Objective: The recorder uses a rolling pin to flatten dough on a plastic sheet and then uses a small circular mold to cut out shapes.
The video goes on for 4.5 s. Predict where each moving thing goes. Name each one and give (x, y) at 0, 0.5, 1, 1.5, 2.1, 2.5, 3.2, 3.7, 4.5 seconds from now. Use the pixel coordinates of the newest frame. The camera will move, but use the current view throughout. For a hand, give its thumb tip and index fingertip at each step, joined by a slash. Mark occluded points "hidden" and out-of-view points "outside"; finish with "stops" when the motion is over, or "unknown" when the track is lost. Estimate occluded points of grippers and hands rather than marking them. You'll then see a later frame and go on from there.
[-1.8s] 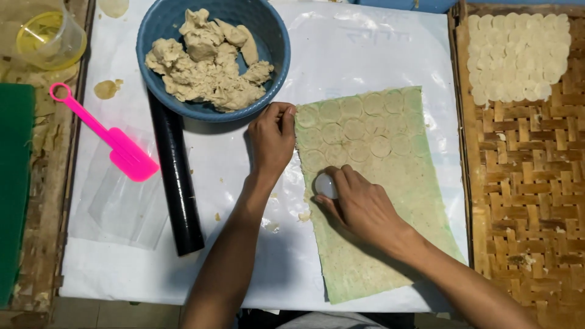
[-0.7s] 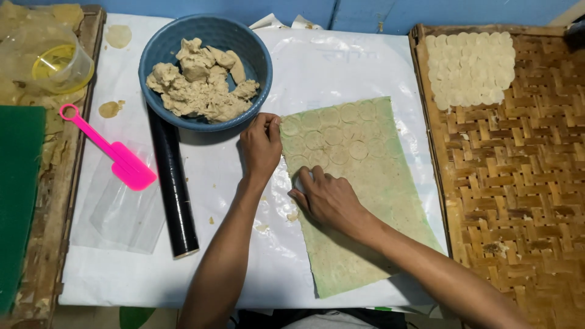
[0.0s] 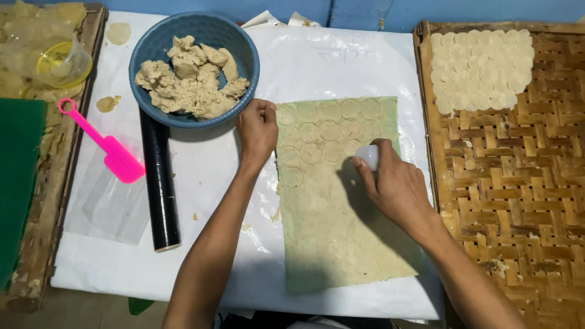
small white circular mold: (367, 157) (318, 176) (313, 173) (315, 176) (341, 175) (336, 174) (370, 161) (357, 169) (355, 167)
right hand: (360, 162)/(375, 150) (311, 184)/(320, 165) (302, 178)/(324, 168) (311, 182)/(319, 166) (335, 182)/(346, 165) (331, 182)/(343, 166) (364, 165)/(377, 152) (350, 175)/(363, 158) (346, 169)/(359, 158)

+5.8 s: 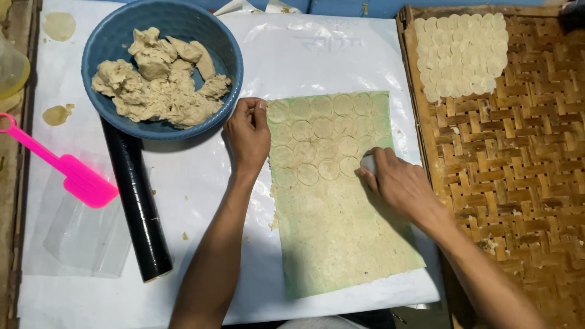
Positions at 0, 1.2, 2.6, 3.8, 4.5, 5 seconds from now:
small white circular mold: (368, 164) (404, 173) (292, 180) (322, 179) (316, 173) (339, 168)
green plastic sheet with flattened dough: (339, 191) (343, 192) (344, 164) (346, 169) stops
left hand: (260, 105)/(264, 108) (263, 106)/(267, 108) (259, 102)/(261, 90) (262, 104)/(263, 91) stops
right hand: (363, 171)/(373, 157) (400, 180)/(412, 167) (283, 187)/(302, 172) (315, 191)/(322, 166) (312, 184)/(320, 166) (333, 178)/(340, 157)

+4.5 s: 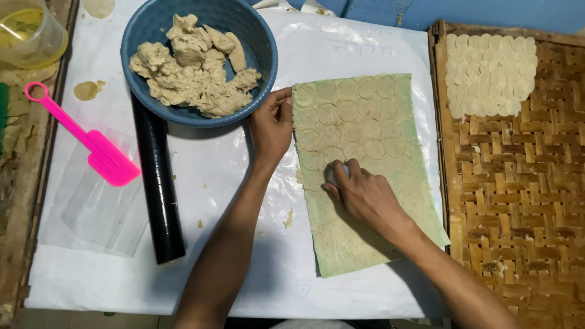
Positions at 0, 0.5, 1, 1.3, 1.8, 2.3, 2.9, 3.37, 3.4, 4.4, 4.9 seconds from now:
small white circular mold: (335, 173) (357, 171) (361, 171) (356, 166) (366, 168) (384, 169) (379, 169) (413, 164) (413, 165) (398, 163) (424, 170)
right hand: (329, 183)/(338, 166) (351, 180)/(359, 160) (356, 179)/(364, 161) (345, 168)/(364, 163) (362, 174)/(369, 159) (380, 177)/(388, 158) (374, 176)/(383, 162) (405, 172)/(415, 153) (403, 176)/(414, 155) (390, 170)/(403, 157) (422, 178)/(432, 160)

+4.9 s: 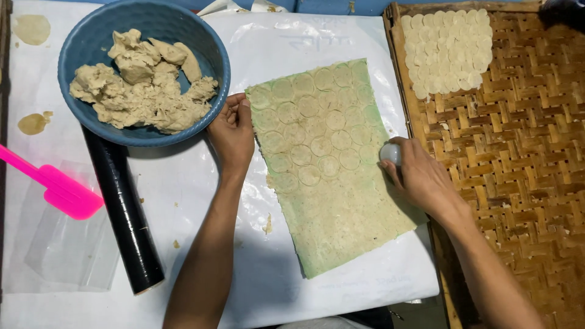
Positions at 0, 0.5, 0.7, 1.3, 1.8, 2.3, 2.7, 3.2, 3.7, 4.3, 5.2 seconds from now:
small white circular mold: (390, 154) (388, 150) (394, 151) (359, 233) (288, 183) (284, 181) (317, 172) (311, 179) (306, 176) (349, 172) (331, 170)
green plastic sheet with flattened dough: (330, 165) (330, 162) (330, 164) (329, 144) stops
left hand: (244, 102)/(244, 94) (244, 101)/(245, 94) (244, 102)/(244, 94) (245, 107)/(242, 82) stops
right hand: (388, 162)/(397, 143) (381, 156)/(394, 145) (387, 157)/(398, 146) (354, 235)/(365, 221) (279, 193)/(294, 168) (274, 187)/(292, 171) (311, 182)/(321, 161) (304, 187)/(313, 165) (298, 180)/(313, 170) (345, 183)/(352, 160) (323, 177)/(335, 162)

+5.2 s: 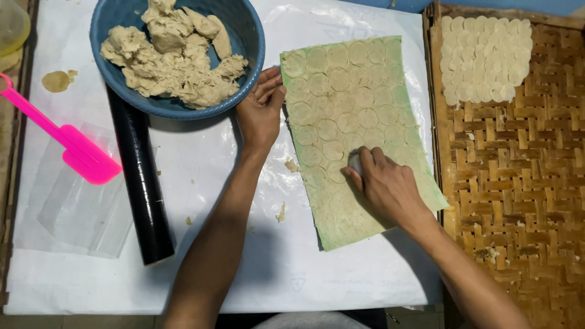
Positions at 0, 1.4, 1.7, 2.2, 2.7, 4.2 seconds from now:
small white circular mold: (356, 163) (376, 155) (409, 153) (400, 151) (397, 155) (426, 152)
right hand: (347, 169)/(361, 155) (370, 158)/(382, 148) (402, 161)/(413, 143) (392, 158)/(407, 149) (389, 159)/(403, 152) (422, 151)/(433, 147)

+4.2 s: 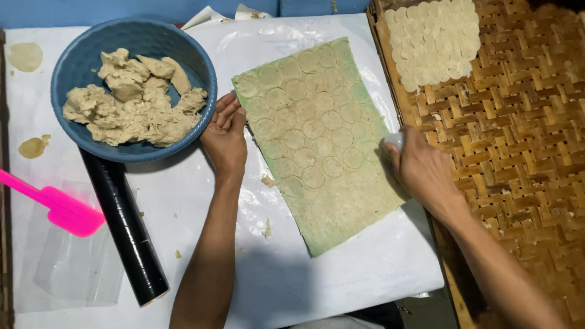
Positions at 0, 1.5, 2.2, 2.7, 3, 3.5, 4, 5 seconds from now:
small white circular mold: (394, 143) (284, 189) (305, 210) (298, 210) (299, 208) (317, 182) (308, 182) (335, 175)
green plastic sheet with flattened dough: (323, 145) (323, 145) (323, 145) (323, 145) (323, 145) (323, 145) (323, 145) (305, 124)
left hand: (242, 109)/(229, 92) (235, 109)/(227, 85) (237, 111)/(228, 88) (239, 113)/(228, 88) (240, 111)/(231, 87) (239, 113)/(230, 87) (238, 111)/(229, 86) (248, 128)/(229, 91)
right hand: (389, 143)/(401, 136) (278, 195)/(294, 174) (300, 221)/(310, 191) (293, 218)/(305, 193) (290, 218)/(303, 190) (311, 192)/(318, 166) (302, 189)/(315, 167) (329, 184)/(340, 161)

